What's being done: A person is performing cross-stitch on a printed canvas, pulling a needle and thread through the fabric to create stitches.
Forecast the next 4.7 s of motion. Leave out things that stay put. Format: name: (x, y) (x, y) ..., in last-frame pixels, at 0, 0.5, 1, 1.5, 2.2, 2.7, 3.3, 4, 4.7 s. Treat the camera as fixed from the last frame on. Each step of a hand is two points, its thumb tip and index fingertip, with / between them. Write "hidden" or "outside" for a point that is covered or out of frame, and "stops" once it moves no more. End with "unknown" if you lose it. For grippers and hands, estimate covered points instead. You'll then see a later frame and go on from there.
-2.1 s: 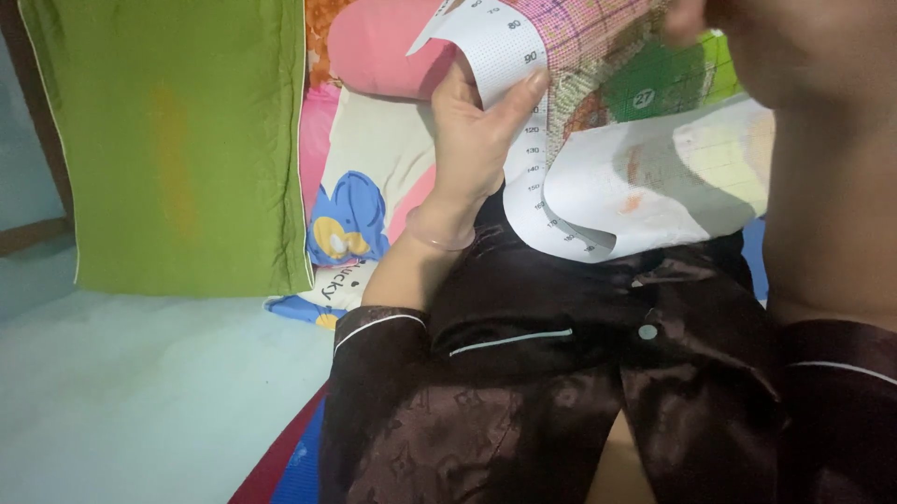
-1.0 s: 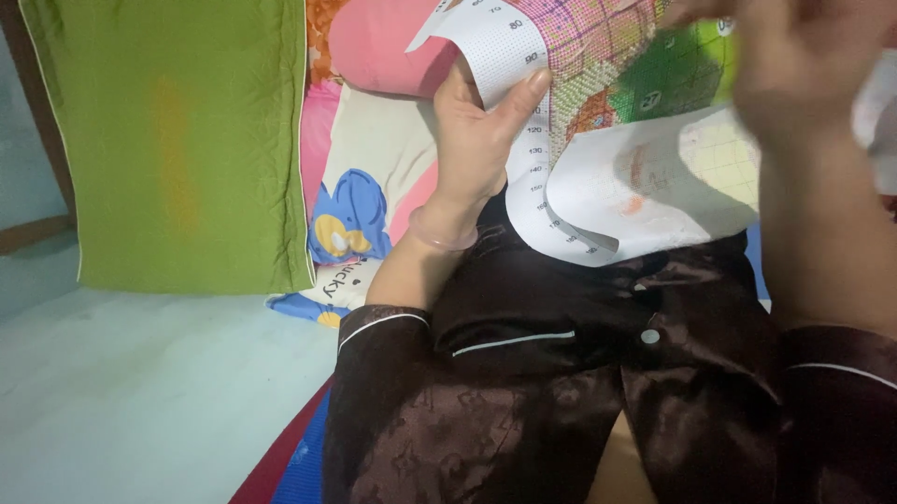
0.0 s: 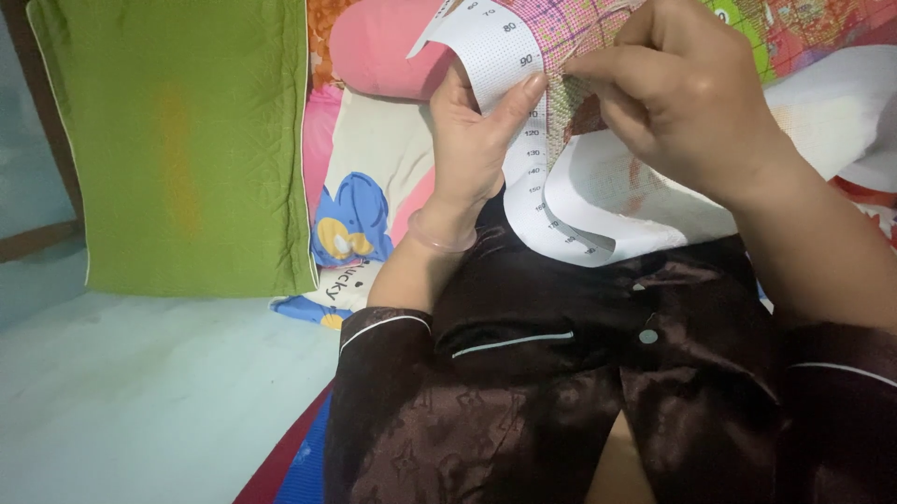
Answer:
needle with white thread: (562, 73) (567, 73) (571, 76) (572, 77) (574, 76) (603, 86) (646, 100) (588, 92) (560, 81)
left hand: (539, 82)/(519, 48) (544, 80)/(532, 48) (547, 83)/(535, 48) (549, 83)/(534, 52) (551, 81)/(540, 47) (541, 84)/(523, 50) (538, 74)/(524, 40) (537, 78)/(524, 48) (540, 82)/(529, 51)
right hand: (608, 72)/(571, 65) (595, 57)/(584, 63) (604, 61)/(590, 67) (600, 60)/(588, 66) (592, 59)/(592, 64) (543, 83)/(555, 94) (751, 92)/(749, 93) (611, 76)/(605, 85) (602, 73)/(572, 71)

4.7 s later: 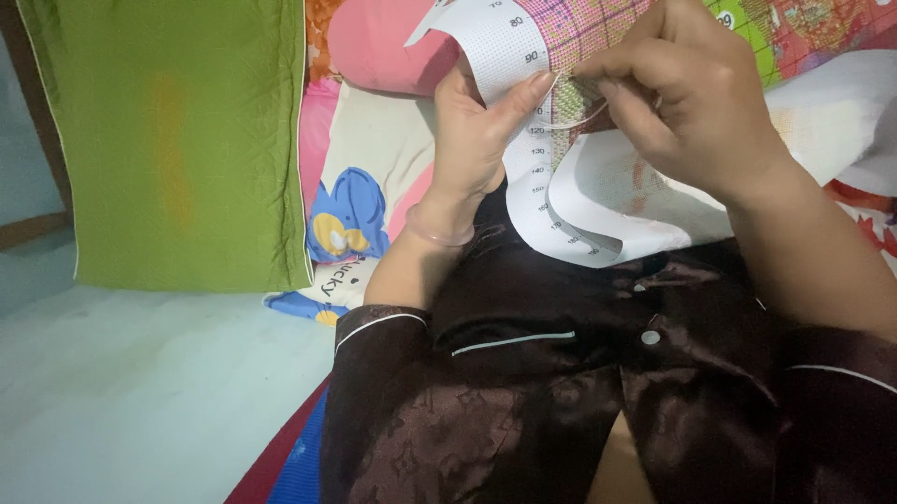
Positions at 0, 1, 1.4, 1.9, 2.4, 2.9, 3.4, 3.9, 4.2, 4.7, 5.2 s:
printed cross-stitch canvas: (624, 132) (639, 129) (642, 132) (637, 136) (646, 131) (643, 126) (630, 136) stops
needle with white thread: (568, 78) (573, 79) (578, 80) (575, 81) (618, 85) (672, 89) (586, 107) (569, 81) stops
left hand: (548, 79)/(537, 47) (554, 80)/(542, 47) (555, 81)/(543, 41) (558, 81)/(550, 53) (559, 90)/(550, 71) (551, 82)/(539, 48) (547, 85)/(542, 54) (550, 86)/(538, 47) (555, 89)/(547, 54) (555, 84)/(547, 60) (557, 94)/(547, 70)
right hand: (610, 71)/(580, 69) (607, 65)/(590, 70) (607, 67)/(591, 70) (594, 67)/(592, 70) (549, 101)/(577, 107) (763, 52)/(769, 63) (600, 101)/(599, 99) (615, 82)/(583, 75) (612, 84)/(579, 76) (598, 73)/(592, 70) (584, 75)/(591, 77)

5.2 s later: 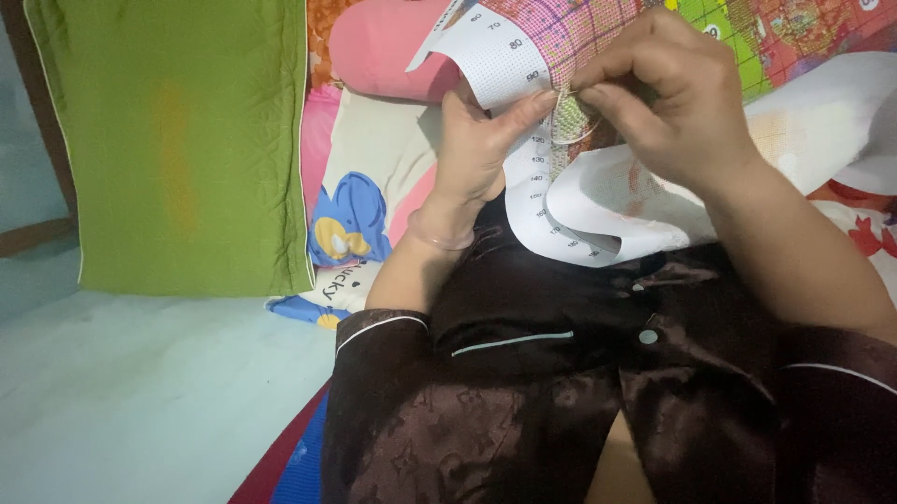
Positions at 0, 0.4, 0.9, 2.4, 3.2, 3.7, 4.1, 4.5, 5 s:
printed cross-stitch canvas: (626, 143) (635, 137) (636, 125) (628, 136) (635, 138) (638, 141) (643, 136) (643, 122) (628, 128)
needle with white thread: (568, 92) (586, 106) (613, 125) (567, 87) (575, 91) (566, 91) (568, 99) (652, 119) (578, 76)
left hand: (553, 100)/(543, 77) (545, 92)/(540, 69) (550, 87)/(535, 58) (547, 88)/(539, 64) (553, 94)/(545, 66) (559, 98)/(549, 78) (560, 86)/(556, 73) (556, 81)/(550, 54) (552, 77)/(549, 51)
right hand: (579, 81)/(585, 84) (577, 84)/(550, 85) (676, 169)/(660, 189) (602, 86)/(581, 75) (590, 77)/(586, 74) (569, 80)/(575, 77) (586, 91)/(586, 91) (739, 202)/(753, 137) (615, 65)/(592, 62)

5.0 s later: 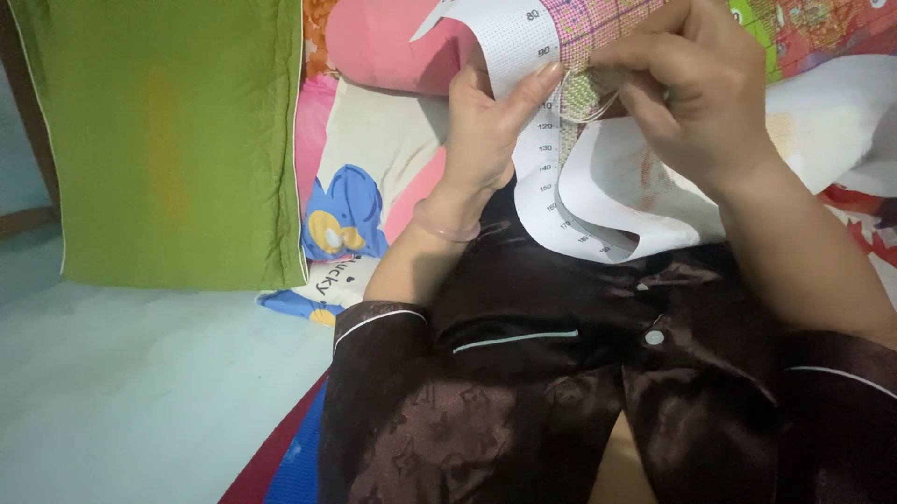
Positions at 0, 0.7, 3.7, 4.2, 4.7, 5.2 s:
printed cross-stitch canvas: (634, 123) (632, 126) (654, 123) (635, 129) (647, 124) (652, 116)
needle with white thread: (583, 70) (579, 69) (574, 77) (580, 75) (621, 85) (675, 98)
right hand: (621, 60)/(598, 56) (607, 48)/(604, 62) unknown

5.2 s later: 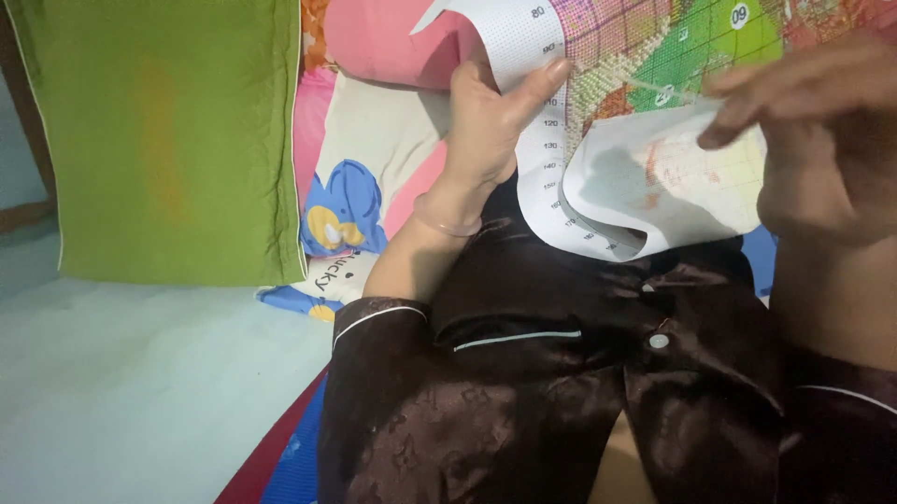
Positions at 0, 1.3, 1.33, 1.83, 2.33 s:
printed cross-stitch canvas: (655, 112) (641, 125) (641, 125) (643, 123) (648, 111)
needle with white thread: (680, 94) (580, 76) (579, 76) (574, 75) (551, 76)
left hand: (564, 65)/(564, 45) (563, 75)/(558, 54) (562, 76)/(555, 51) (561, 78)/(553, 46) (540, 74)/(539, 43)
right hand: (774, 99)/(777, 103) (623, 73)/(592, 64) (622, 70)/(592, 64) (621, 60)/(608, 65) (707, 257)/(719, 230)

